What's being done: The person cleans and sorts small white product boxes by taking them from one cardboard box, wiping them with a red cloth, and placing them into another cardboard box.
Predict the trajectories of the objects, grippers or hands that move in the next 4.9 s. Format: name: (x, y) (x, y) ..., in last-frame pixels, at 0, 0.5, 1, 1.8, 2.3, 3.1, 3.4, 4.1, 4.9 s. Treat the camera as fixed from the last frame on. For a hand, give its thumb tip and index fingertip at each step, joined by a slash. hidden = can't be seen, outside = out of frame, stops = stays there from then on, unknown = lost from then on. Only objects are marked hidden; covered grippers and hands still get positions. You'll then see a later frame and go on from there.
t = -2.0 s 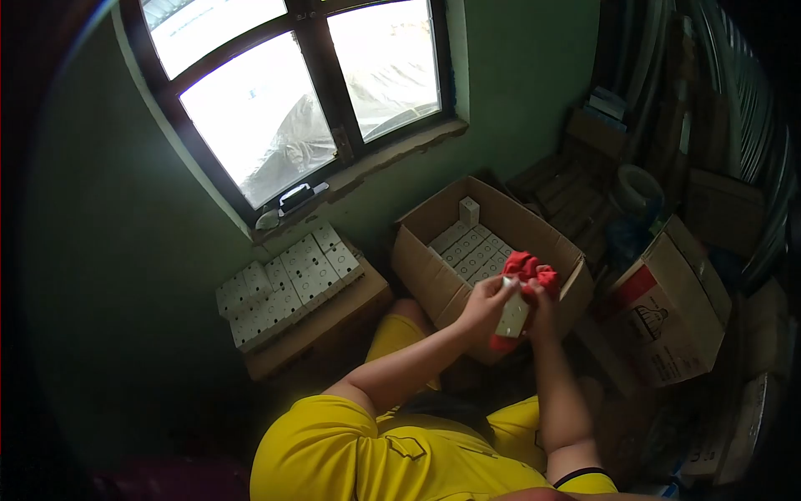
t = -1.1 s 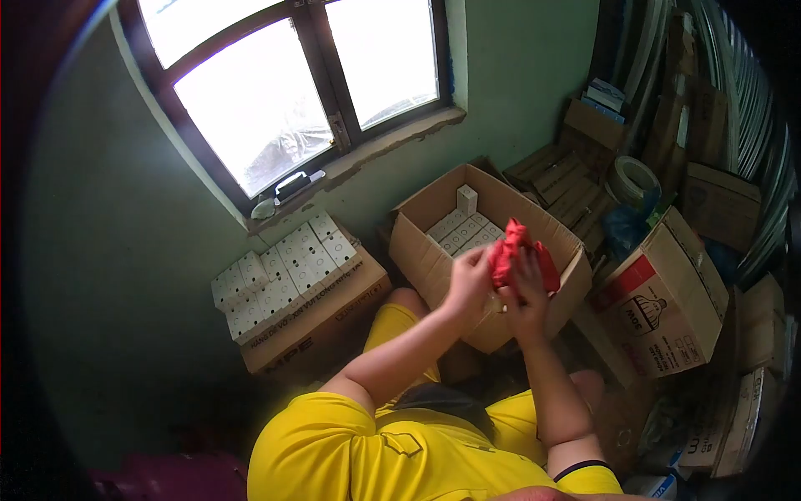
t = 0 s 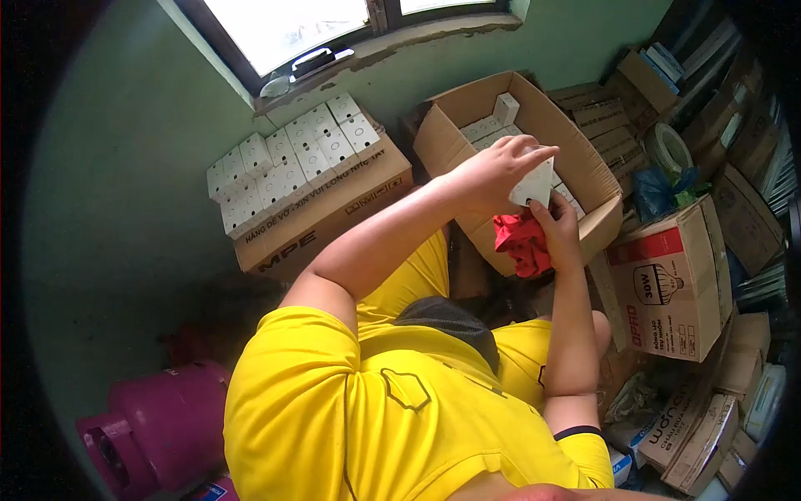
red cloth: (522, 243) (518, 224) (516, 217) (569, 216) (622, 207) (630, 206) (624, 197) (576, 184) (585, 190)
small white plastic box: (534, 182) (318, 129) (275, 143) stops
small white plastic box: (506, 109) (506, 109) (506, 109) (506, 109) (506, 109) (499, 118) (566, 127) (557, 163) (528, 178)
left hand: (517, 207)/(556, 150) (314, 148)/(330, 106) (276, 163)/(280, 124) (303, 139)/(305, 103) (512, 133)/(521, 107) (508, 126)/(505, 117) (563, 149)/(560, 144) (544, 177)/(560, 180) (526, 174)/(542, 179)
right hand: (531, 205)/(529, 195) (521, 188)/(519, 182) (525, 178)/(523, 178) (598, 186)/(591, 184) (653, 212)/(641, 188) (657, 217)/(649, 196) (645, 206)/(634, 184) (581, 191)/(603, 171) (596, 191)/(597, 168)

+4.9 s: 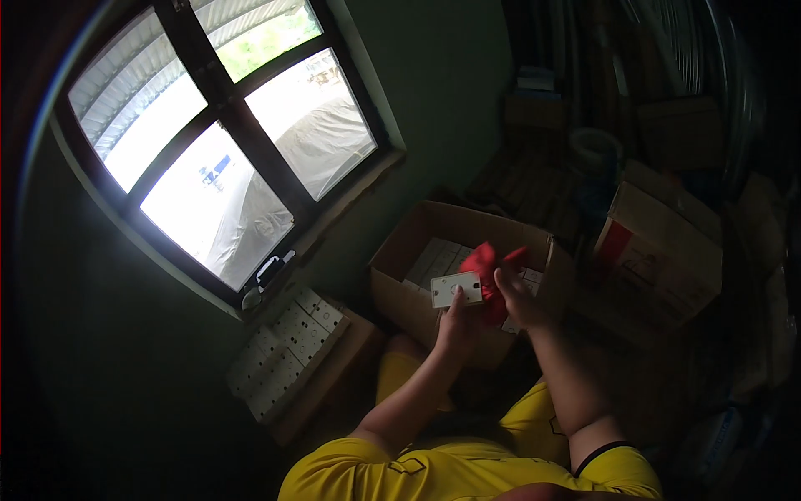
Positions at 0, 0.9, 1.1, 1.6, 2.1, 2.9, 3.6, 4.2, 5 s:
red cloth: (491, 276) (507, 263) (502, 264) (519, 270) (526, 267) (529, 261) (526, 279) (519, 281) (495, 282)
small white plastic box: (456, 291) (485, 300) (474, 286) (486, 280) (495, 294) (509, 316) (504, 324) (496, 313) (495, 320)
left hand: (451, 289)/(469, 282) (485, 300)/(486, 293) (480, 291)/(479, 286) (501, 290)/(492, 277) (501, 300)/(486, 282) (507, 301)/(507, 286) (508, 309)/(500, 283) (501, 300)/(492, 281) (505, 325)/(492, 294)
right hand: (495, 272)/(493, 250) (522, 265)/(513, 256) (505, 278)/(506, 261) (538, 268)/(518, 260) (555, 256)/(556, 249) (537, 264)/(546, 246) (541, 286)/(548, 268) (535, 291)/(540, 270) (492, 310)/(499, 273)

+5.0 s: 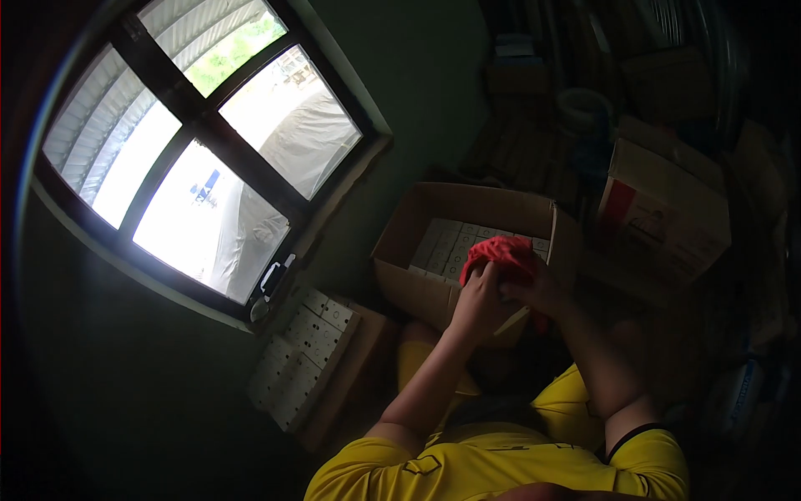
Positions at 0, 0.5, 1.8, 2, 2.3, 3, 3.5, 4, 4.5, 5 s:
red cloth: (502, 258) (528, 240) (489, 264) (491, 266) (523, 260) (523, 247) (484, 284) (494, 272) (507, 254) (503, 258)
small white plastic box: (507, 298) (519, 273) (485, 296) (481, 288) (507, 301) (501, 301) (465, 278) (475, 282) (493, 293) (496, 301)
left hand: (518, 301)/(500, 270) (510, 294)/(494, 268) (466, 261)/(473, 251) (473, 259)/(480, 246) (504, 275)/(502, 259) (494, 276)/(495, 264) (452, 256)/(455, 245) (456, 257)/(466, 248) (477, 265)/(479, 254) (482, 272)/(484, 261)
right hand: (503, 287)/(505, 249) (556, 225)/(549, 214) (506, 275)/(506, 245) (506, 279)/(510, 251) (530, 257)/(529, 241) (526, 239)/(536, 225) (481, 294)/(491, 257) (496, 280)/(497, 248) (510, 259)/(515, 245) (513, 259)/(512, 248)

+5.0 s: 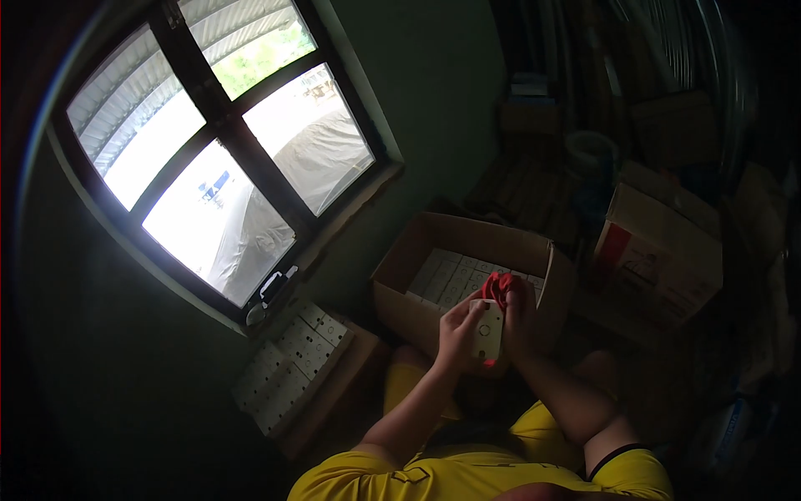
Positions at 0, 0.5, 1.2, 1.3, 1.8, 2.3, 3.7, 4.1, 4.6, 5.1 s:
red cloth: (497, 291) (488, 293) (477, 310) (476, 316) (500, 316) (451, 295) (474, 312) (492, 314) (494, 323) (498, 325)
small white plastic box: (487, 331) (479, 337) (473, 357) (468, 361) (463, 321) (463, 317) (402, 326) (282, 325) (270, 343) (274, 345)
left hand: (477, 302)/(479, 292) (471, 304)/(474, 294) (481, 316)/(474, 310) (477, 316)/(466, 308) (479, 326)/(466, 297) (491, 318)/(489, 297) (462, 344)/(445, 284) (312, 329)/(295, 293) (292, 350)/(278, 316) (294, 351)/(282, 324)
right hand: (506, 292)/(506, 282) (492, 302)/(499, 289) (478, 323)/(475, 293) (475, 334)/(469, 303) (502, 284)/(498, 281) (514, 287)/(487, 273) (461, 296)/(461, 288) (506, 274)/(503, 265) (508, 283)/(507, 276) (516, 283)/(513, 277)

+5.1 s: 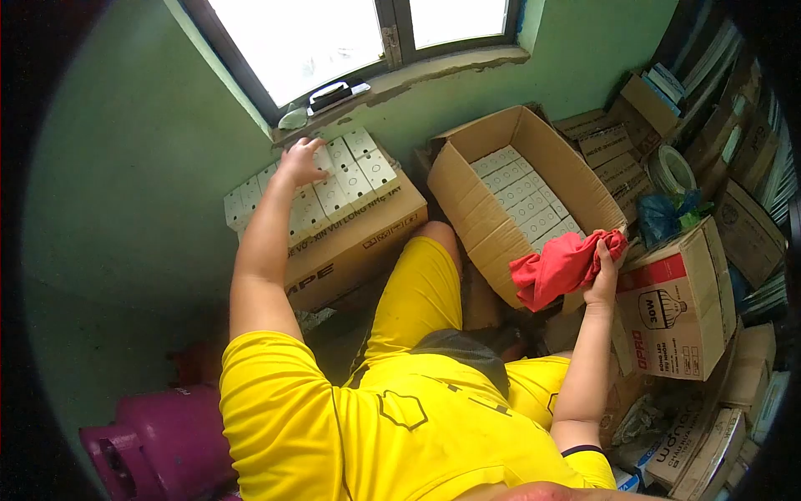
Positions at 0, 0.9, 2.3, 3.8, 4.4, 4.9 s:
red cloth: (561, 266) (612, 264) (606, 251) (601, 236) (585, 247) (572, 250)
small white plastic box: hidden hidden (571, 202) (581, 211) (576, 217) (566, 208)
left hand: (323, 176)/(323, 140) (468, 160)/(467, 137) (567, 183)/(575, 185) (584, 216)/(577, 201) (580, 224)/(579, 207) (572, 197)/(575, 199)
right hand: (604, 242)/(598, 232) (667, 260)/(654, 245) (632, 259)/(642, 234) (619, 239)/(625, 219) (599, 230)/(610, 208) (589, 234)/(607, 206)

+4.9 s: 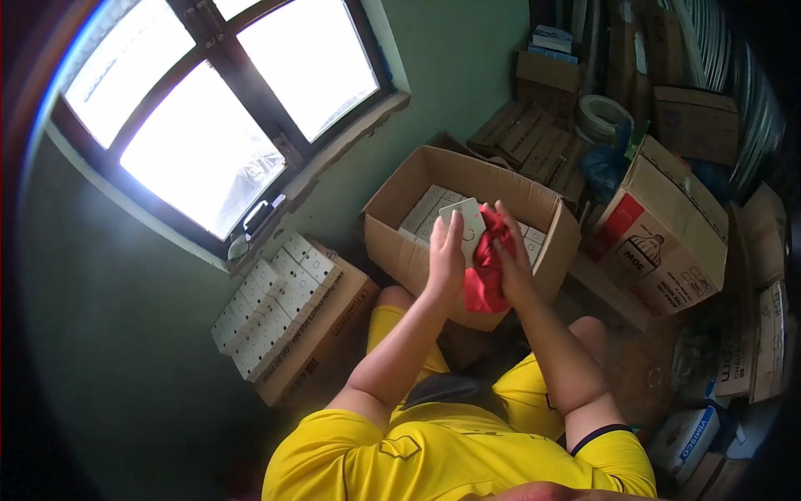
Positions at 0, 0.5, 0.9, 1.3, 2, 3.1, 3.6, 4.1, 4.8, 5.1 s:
red cloth: (488, 263) (481, 289) (490, 290) (503, 273) (477, 276) (497, 247) (490, 268) (498, 292) (494, 305) (493, 305)
small white plastic box: (464, 229) (463, 290) (467, 284) (484, 260) (461, 245) (485, 282) (473, 254) (468, 277) (461, 243) (456, 252)
left hand: (462, 218)/(472, 215) (480, 292)/(475, 282) (480, 283)/(474, 269) (476, 273)/(477, 257) (458, 248)/(453, 231) (486, 267)/(485, 249) (476, 244)/(478, 228) (467, 258)/(476, 244) (466, 263)/(460, 211) (460, 274)/(473, 220)
right hand: (496, 241)/(505, 204) (480, 283)/(471, 232) (482, 251)/(476, 238) (529, 217)/(517, 228) (496, 240)/(489, 227) (502, 233)/(514, 201) (503, 232)/(494, 225) (489, 249)/(485, 239) (467, 273)/(474, 261) (464, 272)/(466, 260)

